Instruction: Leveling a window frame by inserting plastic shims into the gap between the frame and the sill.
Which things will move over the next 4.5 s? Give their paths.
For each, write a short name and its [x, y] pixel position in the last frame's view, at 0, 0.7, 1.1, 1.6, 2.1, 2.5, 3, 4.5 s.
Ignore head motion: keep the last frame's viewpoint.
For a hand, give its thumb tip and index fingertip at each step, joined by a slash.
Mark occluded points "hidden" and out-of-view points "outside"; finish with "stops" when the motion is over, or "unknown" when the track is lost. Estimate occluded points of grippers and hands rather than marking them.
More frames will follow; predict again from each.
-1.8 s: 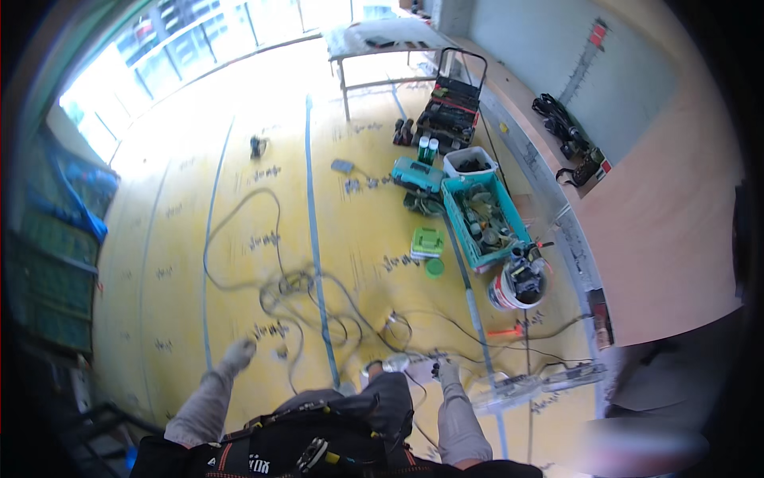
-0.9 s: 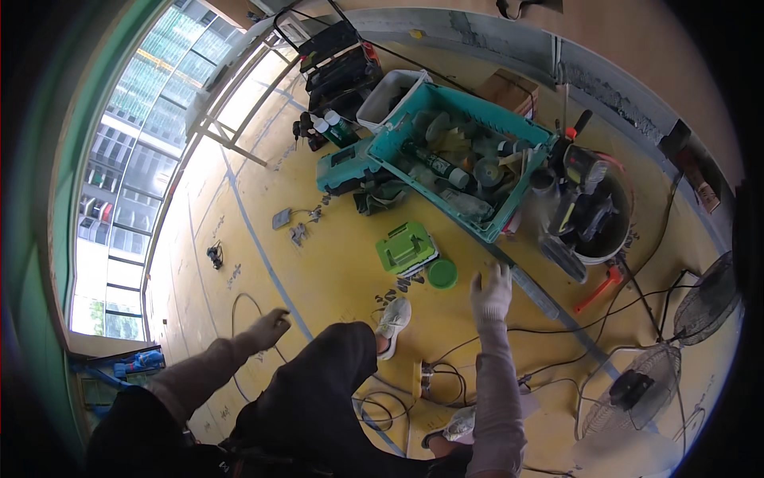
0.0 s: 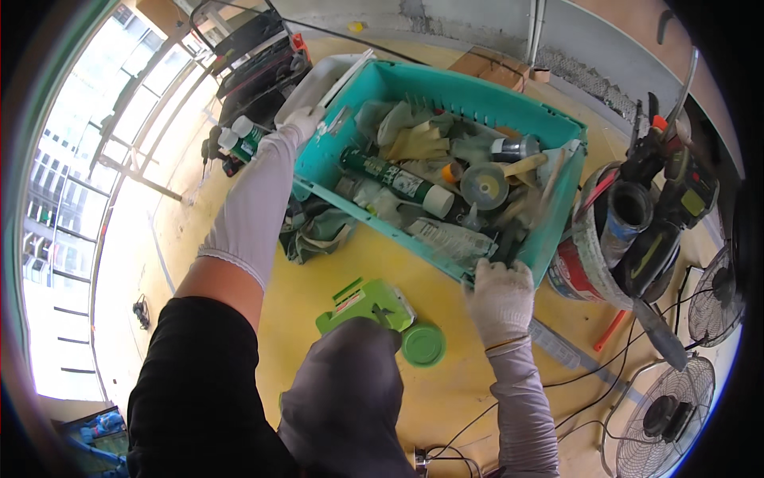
white plastic bucket: [320, 91] [278, 138] [266, 234] [273, 356] [268, 375] [318, 447] [345, 430] [345, 430]
teal plastic crate: [439, 171] [421, 168] [426, 174] [432, 164] stops
dark green cloth bag: [318, 232] [318, 232] [318, 232] [341, 428] [425, 467] stops
black fabric tool pouch: hidden hidden [262, 227] [284, 365] [267, 381] [318, 455] [338, 430] [320, 413]
left hand: [322, 107]/[315, 115] [242, 167]/[244, 187] [223, 274]/[233, 290] [251, 410]/[265, 422] [294, 401]/[305, 417] outside [377, 455]/[366, 422] [361, 451]/[356, 442]
right hand: [467, 284]/[485, 273] [480, 281]/[498, 269] [482, 279]/[500, 272] [481, 253]/[503, 242] [503, 364]/[510, 339] [356, 469]/[352, 448] [391, 408]/[393, 389] [391, 433]/[388, 416]

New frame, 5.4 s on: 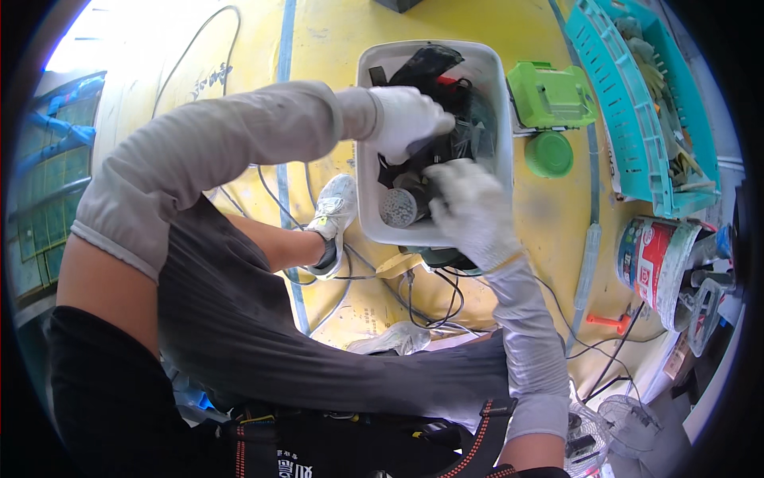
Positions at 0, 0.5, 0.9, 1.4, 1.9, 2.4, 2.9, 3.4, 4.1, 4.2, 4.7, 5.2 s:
clear jar of nails: [399, 207] [393, 205] [395, 193] [538, 158] hidden hidden hidden hidden hidden hidden hidden hidden
black fabric tool pouch: [420, 96] [419, 123] [423, 127] [416, 150] [416, 150] [412, 139] [418, 137] [415, 168] [430, 191] [425, 189] [432, 185] [439, 205]
left hand: [399, 155]/[428, 132] [415, 118]/[421, 78] [418, 120]/[425, 80] [413, 116]/[425, 86] [414, 120]/[417, 99] [406, 119]/[412, 98] [409, 108]/[414, 86] [403, 92]/[395, 69] [391, 55]/[380, 37] [391, 56]/[381, 38] [395, 56]/[386, 38] [388, 59]/[382, 40]
right hand: [441, 201]/[435, 173] [419, 209]/[403, 177] [415, 216]/[399, 182] [547, 187]/[570, 141] [516, 197]/[547, 192] [429, 178]/[414, 166] [431, 179]/[426, 172] [399, 137]/[392, 92] [391, 100]/[396, 83] [389, 110]/[395, 91] [393, 102]/[403, 99] [400, 173]/[404, 167]

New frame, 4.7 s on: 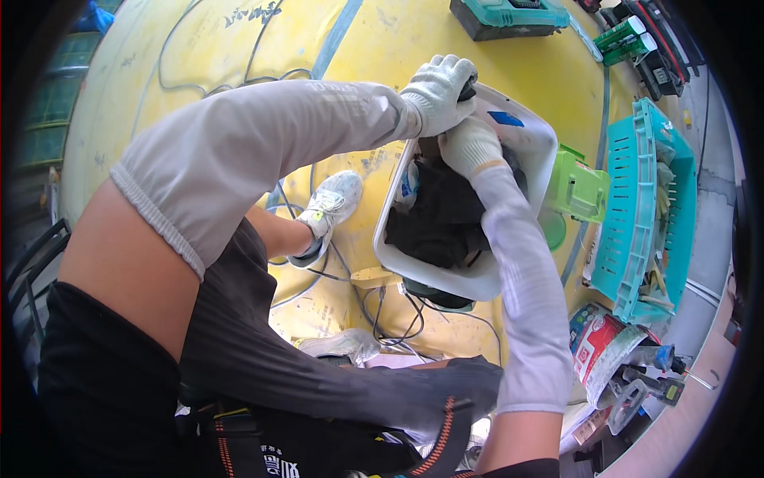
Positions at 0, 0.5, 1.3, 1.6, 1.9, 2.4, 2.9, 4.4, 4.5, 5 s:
black fabric tool pouch: [437, 220] [437, 241] [441, 246] [417, 244] [448, 246] [408, 247] [403, 245] hidden hidden hidden
red string spool: hidden [471, 135] [468, 189] [467, 210] [454, 232] stops
left hand: [470, 97]/[472, 75] [462, 95]/[466, 75] [461, 104]/[468, 80] [464, 104]/[472, 79] [460, 103]/[469, 79] [458, 102]/[468, 83] [465, 149]/[485, 151] [469, 172]/[470, 158] [474, 163]/[472, 150] [471, 155]/[471, 148]
right hand: [440, 132]/[447, 131] [418, 202]/[421, 196] [429, 201]/[440, 195] [411, 222]/[418, 216] [452, 160]/[456, 133] [398, 243]/[398, 220] [395, 228]/[403, 223] stops

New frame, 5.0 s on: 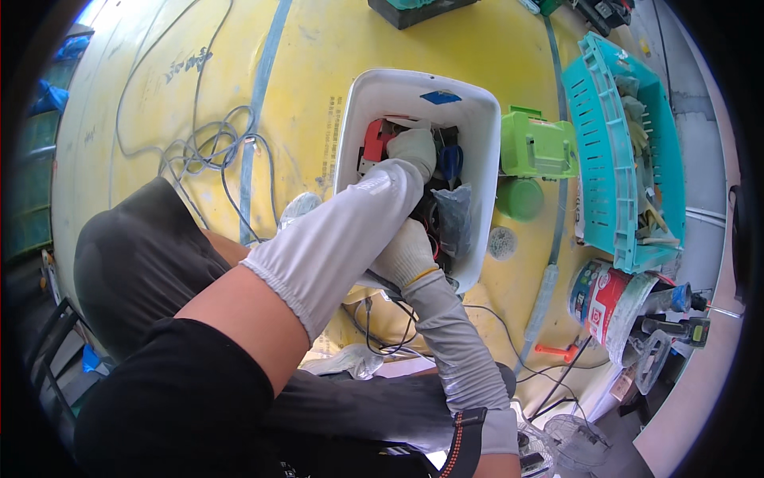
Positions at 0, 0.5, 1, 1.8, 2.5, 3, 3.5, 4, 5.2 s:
black fabric tool pouch: hidden [377, 256] [360, 237] stops
bunch of green and yellow plastic shims: hidden hidden [325, 149] [332, 155] [333, 157] [301, 160] [313, 155] [332, 123] [306, 142]
left hand: [423, 142]/[422, 135] [412, 108]/[406, 102] [321, 143]/[317, 145] [334, 142]/[337, 147] [334, 130]/[344, 133] [325, 129]/[342, 133] [330, 134]/[352, 138] [351, 112]/[371, 96] [336, 122]/[341, 119]
right hand: [359, 238]/[368, 230] [386, 189]/[398, 189] [431, 132]/[440, 132] [433, 114]/[442, 118] [436, 124]/[442, 118] [438, 138]/[443, 133] [461, 145]/[461, 129] [408, 90]/[411, 80] [405, 131]/[415, 125]

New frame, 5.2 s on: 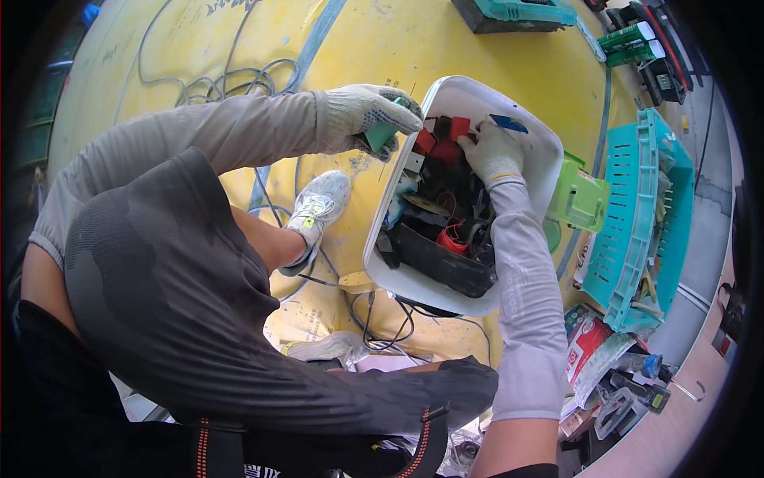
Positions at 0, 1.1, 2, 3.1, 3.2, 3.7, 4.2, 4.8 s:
bunch of green and yellow plastic shims: [382, 131] [419, 134] [427, 134] [420, 135] [422, 134] [419, 131] [491, 129] [463, 123]
left hand: [425, 124]/[425, 119] [434, 161]/[429, 141] [425, 153]/[438, 139] [428, 155]/[431, 138] [430, 156]/[434, 139] [426, 156]/[433, 138] [524, 150]/[507, 132] [488, 112]/[483, 109]
right hand: [467, 144]/[476, 141] [463, 229]/[469, 221] [452, 190]/[451, 190] [450, 197]/[445, 190] [450, 199]/[446, 191] [463, 182]/[459, 174] [527, 131]/[521, 127] [482, 161]/[483, 162]

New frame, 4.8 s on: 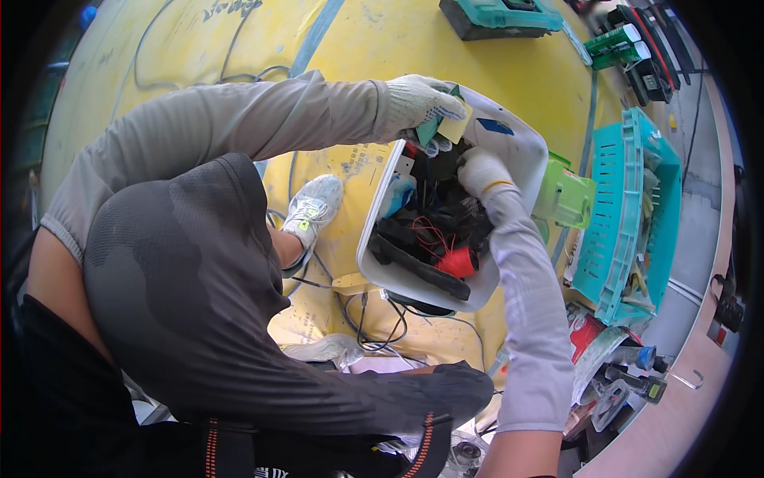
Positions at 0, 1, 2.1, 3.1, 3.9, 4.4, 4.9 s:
bunch of green and yellow plastic shims: [443, 123] [439, 127] [463, 133] [434, 106] [499, 154] [30, 273] outside
left hand: [466, 111]/[462, 109] [462, 114]/[469, 103] [473, 142]/[477, 127] [467, 103]/[469, 95] [544, 152]/[537, 149] unknown
right hand: [464, 160]/[465, 161] [465, 158]/[470, 154] [445, 166]/[450, 152] [493, 137]/[498, 144] [534, 322]/[523, 326] outside outside

